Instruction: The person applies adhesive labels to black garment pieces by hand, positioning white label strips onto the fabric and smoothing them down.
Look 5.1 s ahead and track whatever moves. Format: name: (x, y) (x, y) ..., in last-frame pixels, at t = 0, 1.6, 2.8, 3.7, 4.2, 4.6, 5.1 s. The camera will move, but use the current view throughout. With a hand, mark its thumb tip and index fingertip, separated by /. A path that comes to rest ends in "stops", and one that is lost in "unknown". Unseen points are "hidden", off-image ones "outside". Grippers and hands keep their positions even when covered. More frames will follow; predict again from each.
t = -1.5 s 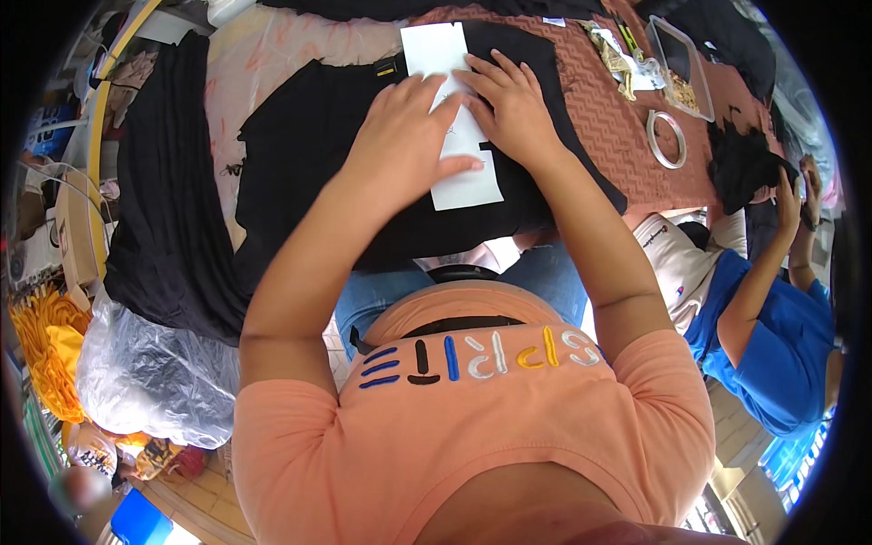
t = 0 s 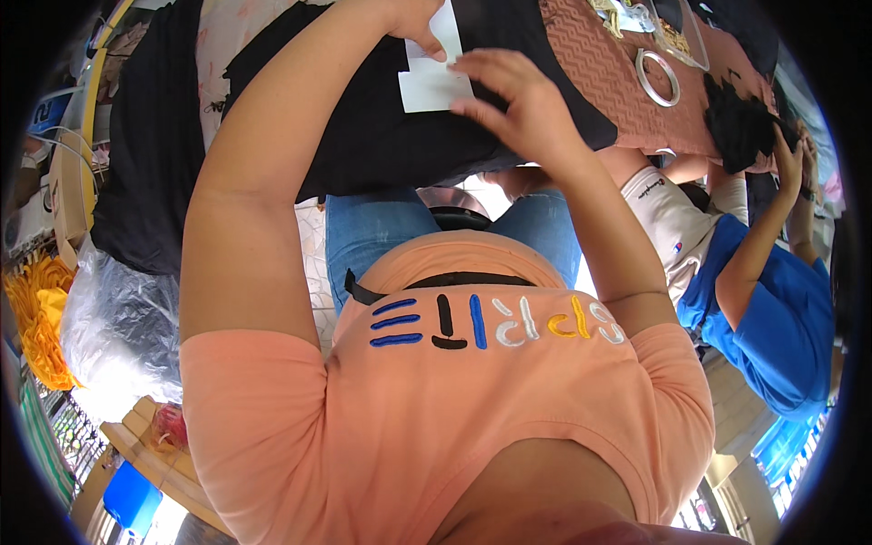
white notched paper template: (432, 34) (408, 39) (428, 43) stops
left hand: (429, 61)/outside (407, 77)/(427, 13) (427, 85)/(437, 17) (436, 83)/(439, 16) (437, 81)/(440, 14) (438, 82)/(439, 15) (437, 79)/(447, 17)
right hand: (457, 106)/(456, 71) (451, 129)/(447, 121) (673, 34)/(673, 32) (461, 122)/(446, 108) (469, 124)/(450, 113) stops

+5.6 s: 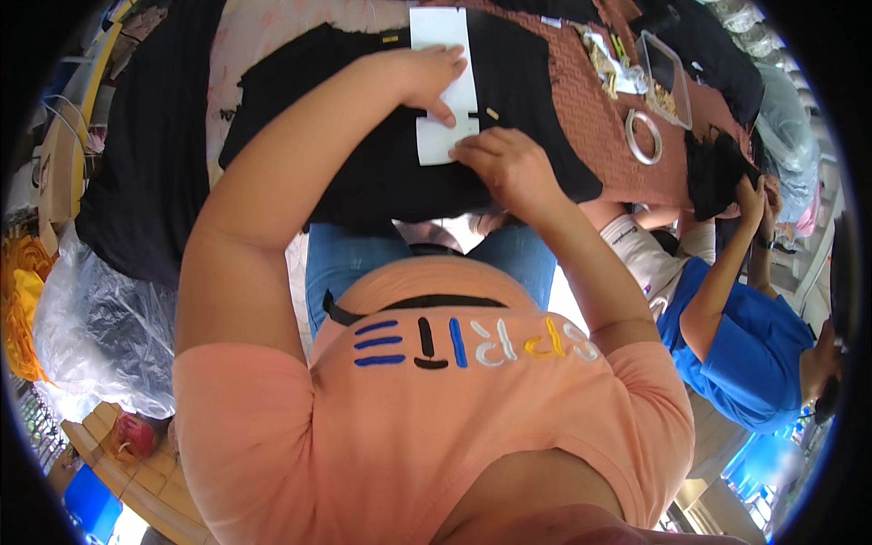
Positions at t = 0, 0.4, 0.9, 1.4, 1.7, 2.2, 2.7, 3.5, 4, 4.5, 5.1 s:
small gold label: (492, 113) (492, 113) (490, 111) (470, 112) (472, 115) (475, 113) hidden hidden hidden hidden (492, 107)
right hand: (472, 168)/(458, 155) (475, 151)/(473, 140) (494, 115)/(493, 110) (481, 111)/(480, 105) (478, 116)/(478, 108) (484, 115)/(486, 106) (468, 97)/(465, 91) (458, 102)/(478, 94) (471, 99)/(476, 92) (477, 86)/(480, 83) (508, 98)/(505, 96)

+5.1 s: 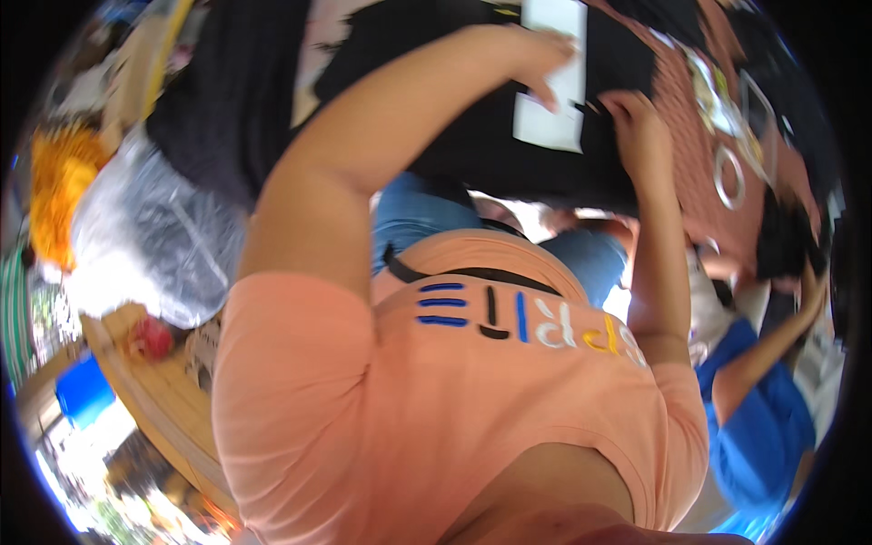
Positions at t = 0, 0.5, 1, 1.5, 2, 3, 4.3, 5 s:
small gold label: (593, 108) (584, 113) (566, 103) (570, 107) (570, 107) (573, 104) (586, 112) (566, 103)
right hand: (610, 104)/(607, 101) (591, 115)/(595, 108) (577, 108)/(582, 104) (606, 314)/(621, 164) (610, 101)/(611, 98) (578, 104)/(584, 102) (595, 112)/(590, 108) (577, 108)/(580, 104)

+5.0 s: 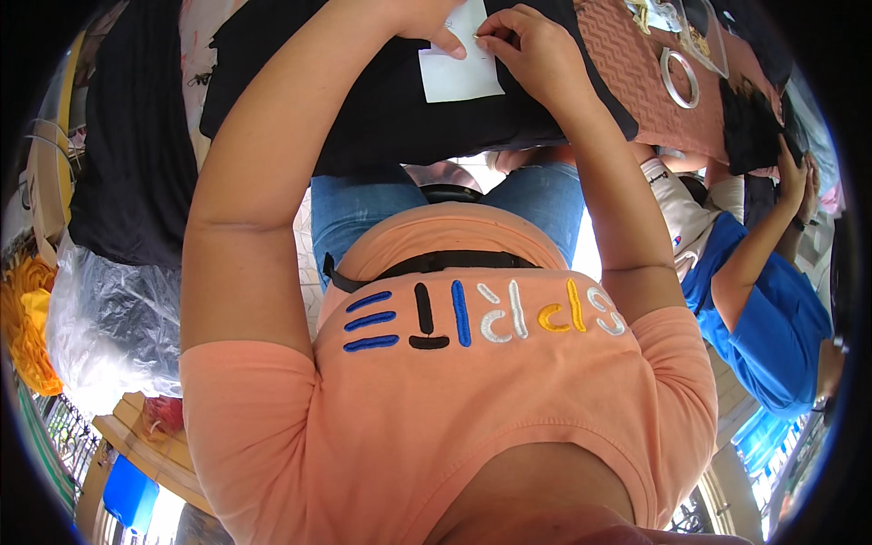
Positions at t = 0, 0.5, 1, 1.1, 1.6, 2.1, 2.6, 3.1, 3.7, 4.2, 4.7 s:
right hand: (492, 41)/(494, 35) (504, 37)/(505, 34) (504, 39)/(505, 32) (504, 39)/(505, 34) (513, 41)/(515, 31) (482, 101)/(470, 83) (487, 92)/(472, 82) (489, 95)/(474, 84) (486, 93)/(472, 83) (485, 70)/(482, 60) (495, 40)/(499, 32)

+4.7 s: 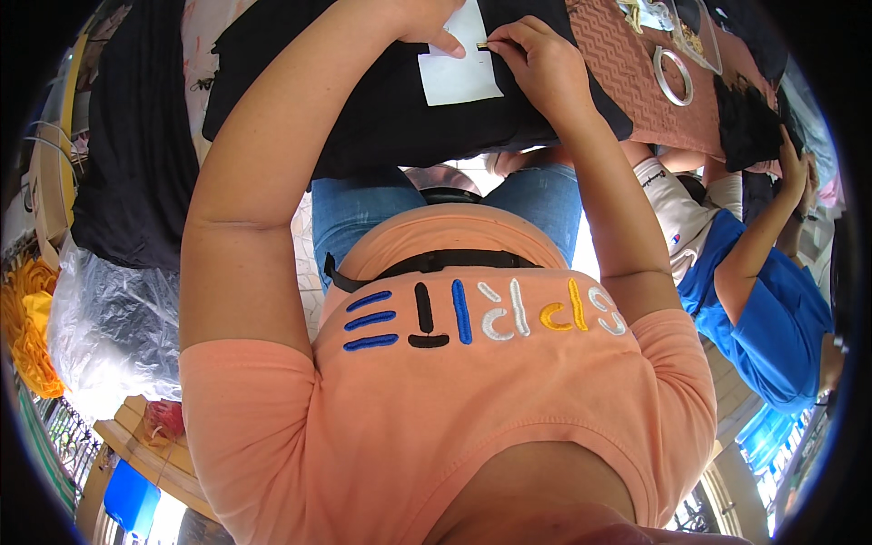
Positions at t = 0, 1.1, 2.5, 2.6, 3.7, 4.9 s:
right hand: (493, 44)/(497, 36) (509, 38)/(513, 32) (464, 111)/(463, 85) (466, 106)/(466, 86) outside (693, 109)/(698, 99)

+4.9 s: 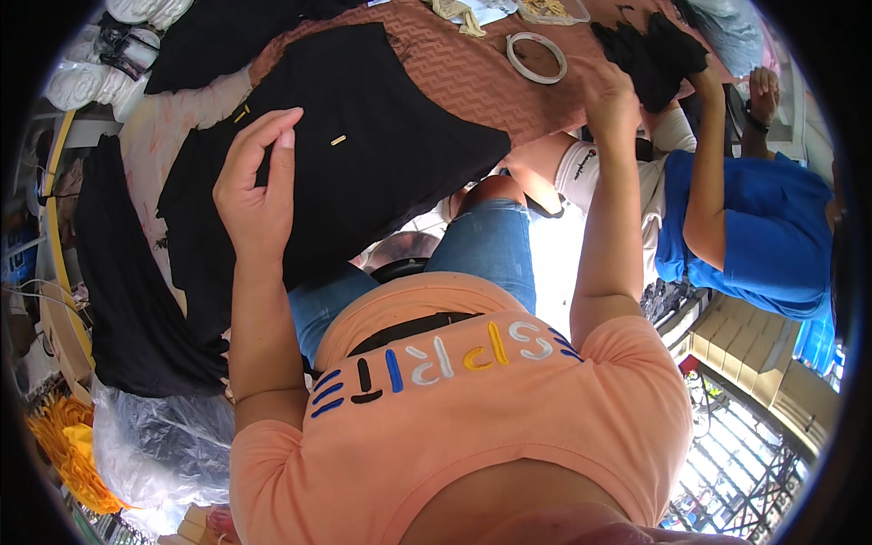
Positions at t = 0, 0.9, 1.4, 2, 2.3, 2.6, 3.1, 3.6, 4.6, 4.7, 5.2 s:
roll of white tape: (537, 57) (605, 94) (456, 79) (423, 80) (389, 58) (319, 106) (376, 119) (371, 167) (430, 170) (461, 172) (546, 60)
small torn piece of white tape: hidden hidden hidden hidden hidden hidden hidden hidden hidden (495, 79) (662, 99)
left hand: (289, 133)/(294, 113) (387, 130)/(396, 108) (457, 102)/(464, 74) (364, 80)/(404, 66) (306, 65)/(340, 45) (284, 101)/(316, 80) (398, 144)/(398, 120) (401, 132)/(405, 125) (446, 108)/(462, 116) (461, 106)/(480, 117) (543, 90)/(557, 80)
right hand: (572, 74)/(572, 60) (596, 67)/(605, 73) (474, 132)/(477, 118) (474, 81)/(466, 47) (438, 69)/(427, 45) (494, 3)/outside (420, 89)/(408, 67) (436, 77)/(432, 62) (477, 85)/(472, 78) (534, 69)/(533, 64) (658, 109)/(663, 94)

